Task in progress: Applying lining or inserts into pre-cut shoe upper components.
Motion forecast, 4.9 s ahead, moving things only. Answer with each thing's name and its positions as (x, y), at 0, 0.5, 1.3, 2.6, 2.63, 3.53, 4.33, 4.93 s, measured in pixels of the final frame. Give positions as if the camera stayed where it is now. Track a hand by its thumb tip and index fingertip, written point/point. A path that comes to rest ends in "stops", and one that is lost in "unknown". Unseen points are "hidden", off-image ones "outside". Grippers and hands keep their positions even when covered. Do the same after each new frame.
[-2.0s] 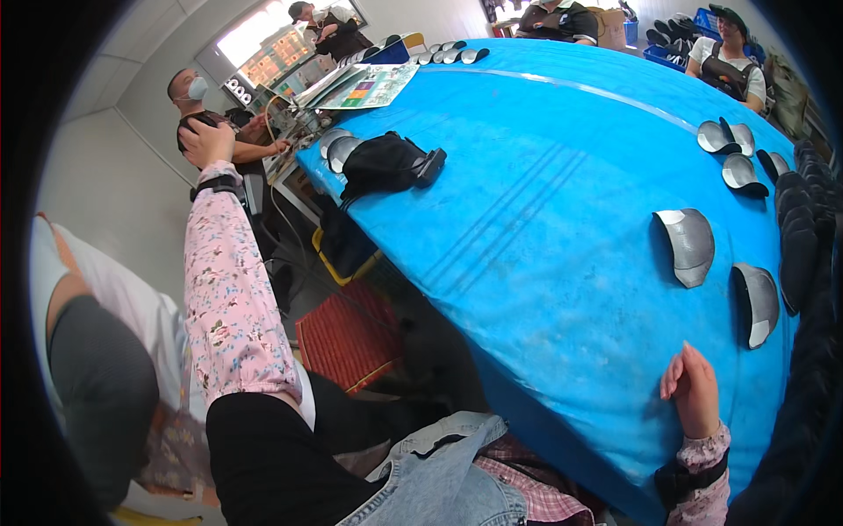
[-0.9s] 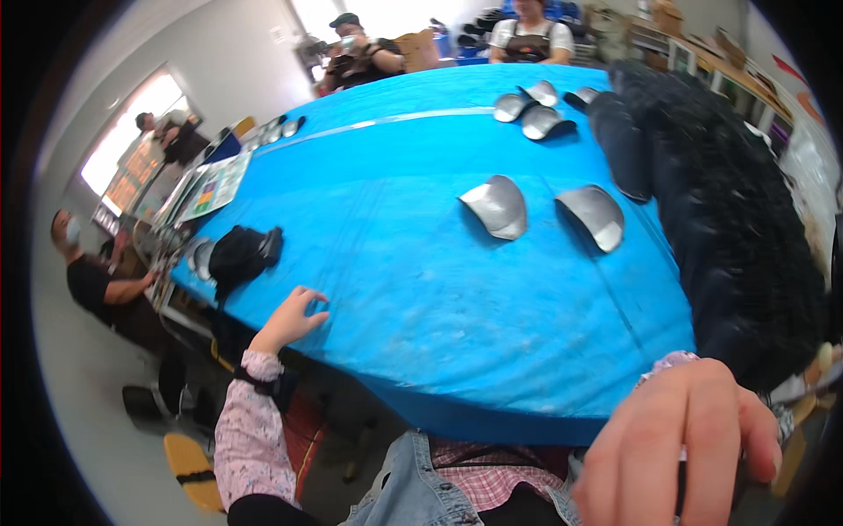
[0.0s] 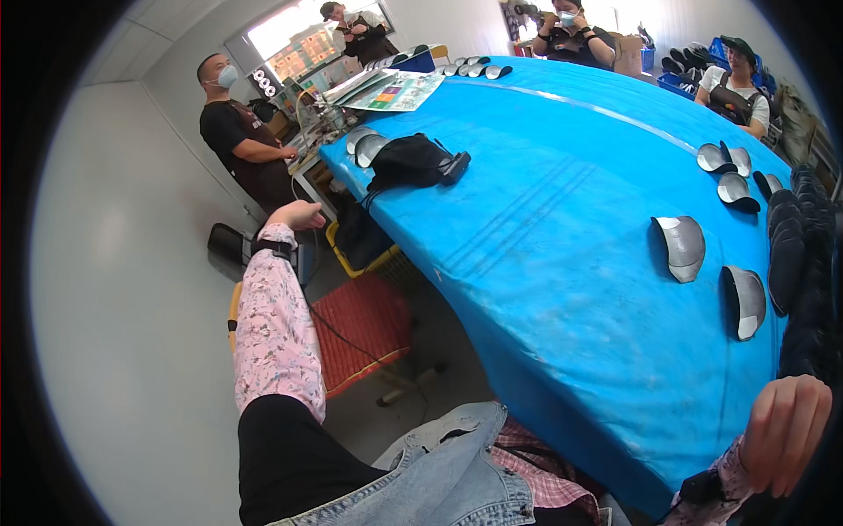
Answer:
left hand: (320, 202)/(323, 221) (226, 100)/(208, 97) (286, 174)/(280, 189) (363, 193)/(361, 211) (337, 186)/(334, 203) (472, 163)/(478, 168) (597, 72)/(600, 85) (594, 213)/(593, 205)

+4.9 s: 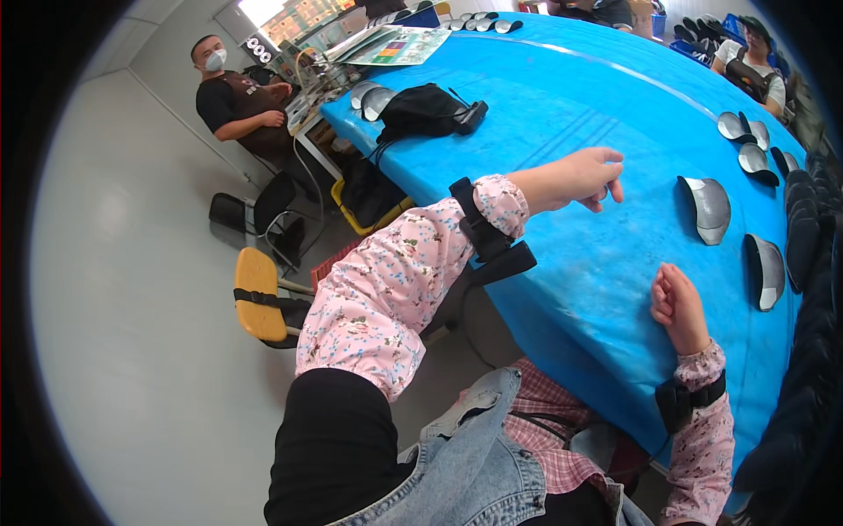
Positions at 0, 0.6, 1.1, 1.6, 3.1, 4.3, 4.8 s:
left hand: (622, 165)/(619, 158) (552, 112)/(556, 130) (505, 137)/(505, 152) (546, 134)/(545, 151) (653, 193)/(659, 189) (653, 205)/(653, 190) (652, 204)/(653, 190)
right hand: (666, 263)/(662, 276) (546, 146)/(536, 131) (569, 3)/outside outside (661, 236)/(660, 265) (658, 262)/(668, 276) (658, 262)/(668, 276)

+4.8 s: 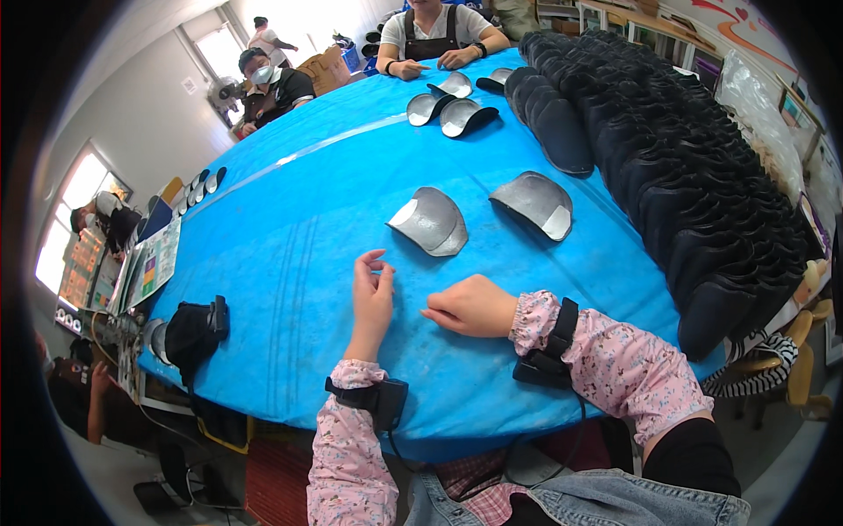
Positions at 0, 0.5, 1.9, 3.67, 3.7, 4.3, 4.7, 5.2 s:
left hand: (390, 264)/(383, 250) (390, 265)/(381, 250) (357, 254)/(377, 274) (306, 223)/(313, 211) (323, 260)/(330, 249) (375, 331)/(362, 306) (382, 322)/(364, 301) (379, 214)/(383, 229)
right hand: (428, 313)/(450, 311) (428, 313)/(449, 310) (425, 309)/(446, 306) (424, 303)/(439, 305) (425, 302)/(439, 304) (436, 331)/(458, 332) (436, 329)/(455, 334) (437, 278)/(458, 303)

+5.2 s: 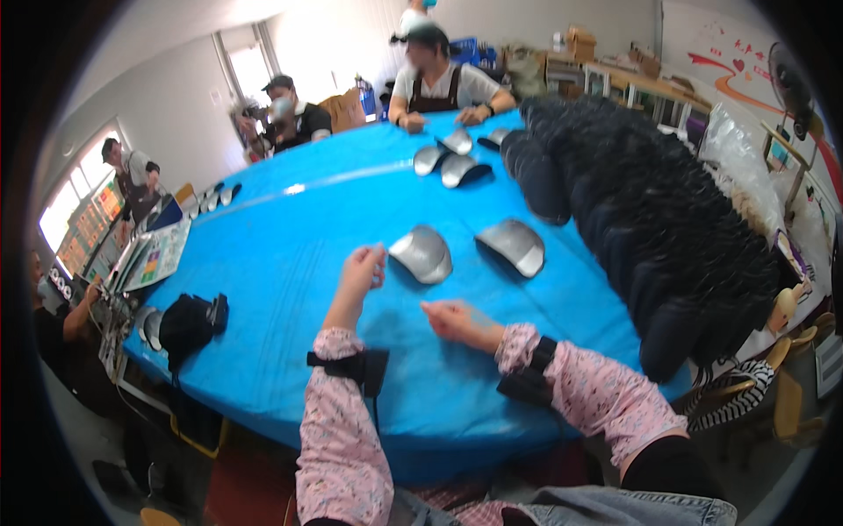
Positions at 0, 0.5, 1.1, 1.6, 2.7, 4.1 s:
curved gray shoe upper piece with white patch: (421, 254) (421, 254) (421, 254) (419, 258) (440, 280) (434, 277)
left hand: (380, 245)/(382, 259) (396, 272)/(396, 271) (408, 272)/(391, 243) (419, 277)/(413, 263) (453, 309)/(425, 252) (434, 307)/(421, 251)
right hand: (424, 302)/(440, 327) (424, 327)/(449, 342) (440, 325)/(462, 339) (441, 311)/(457, 327) (455, 310)/(454, 243) (444, 310)/(457, 250)

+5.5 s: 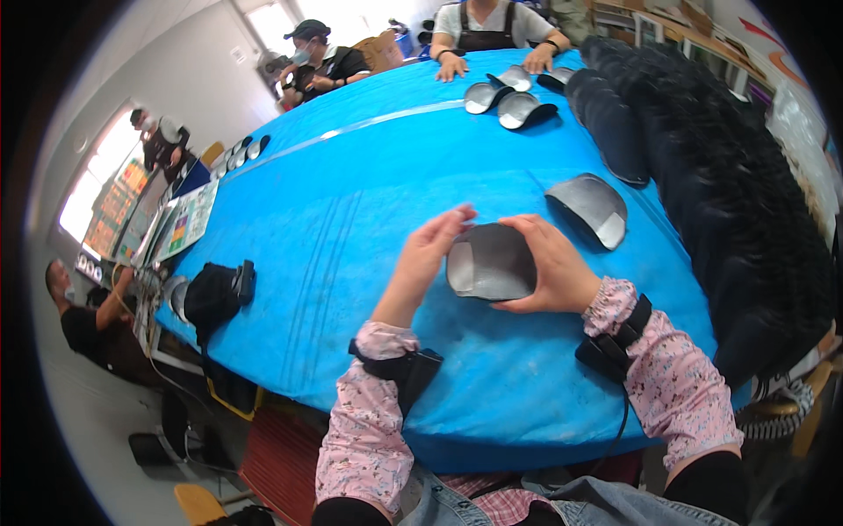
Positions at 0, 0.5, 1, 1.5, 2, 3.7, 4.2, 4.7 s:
curved gray shoe upper piece with white patch: (491, 262) (507, 263) (514, 257) (515, 248) (522, 247) (508, 236) (507, 254) (507, 252)
left hand: (462, 213)/(474, 206) (486, 222)/(492, 224) (499, 222)/(503, 220) (491, 226)/(506, 218) (502, 233)/(508, 217) (464, 203)/(471, 225) (501, 294)/(481, 212) (491, 292)/(483, 219)
right hand: (509, 298)/(511, 217) (519, 298)/(512, 215) (526, 287)/(517, 210) (524, 279)/(522, 200) (530, 280)/(525, 203) (511, 273)/(532, 193) (521, 292)/(527, 202) (526, 285)/(526, 213)

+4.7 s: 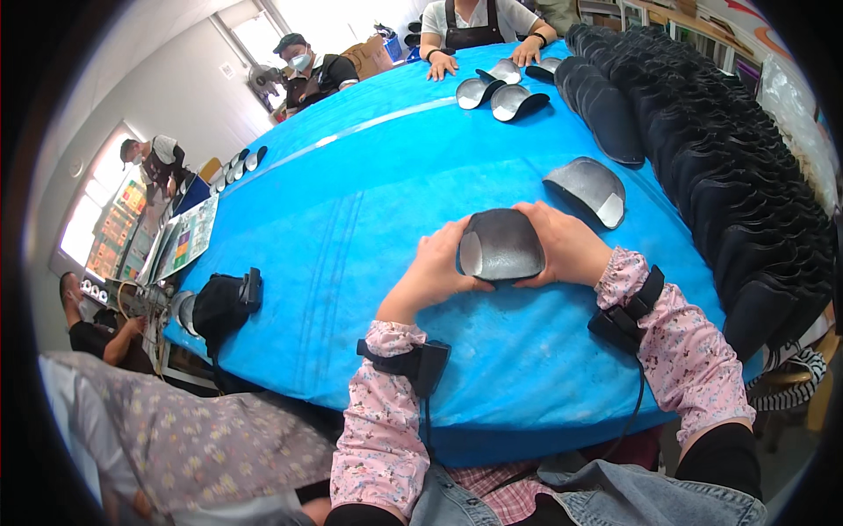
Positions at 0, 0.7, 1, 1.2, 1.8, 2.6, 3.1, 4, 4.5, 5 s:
curved gray shoe upper piece with white patch: (502, 245) (480, 222) (491, 215) (503, 208) (514, 229) (518, 222) (523, 211) stops
left hand: (490, 286)/(475, 214) (486, 242)/(476, 191) (481, 227)/(489, 207) (489, 218)/(502, 208) (477, 217)/(479, 201) (467, 223)/(470, 208) (451, 220)/(457, 209) (438, 233)/(440, 222) (475, 223)/(465, 200) (490, 30)/(476, 24)
right hand: (524, 276)/(517, 204) (499, 273)/(508, 216) (499, 262)/(520, 188) (511, 252)/(533, 175) (534, 216)/(533, 195) (539, 203)/(535, 177) (524, 242)/(526, 250) (517, 294)/(521, 297) stops

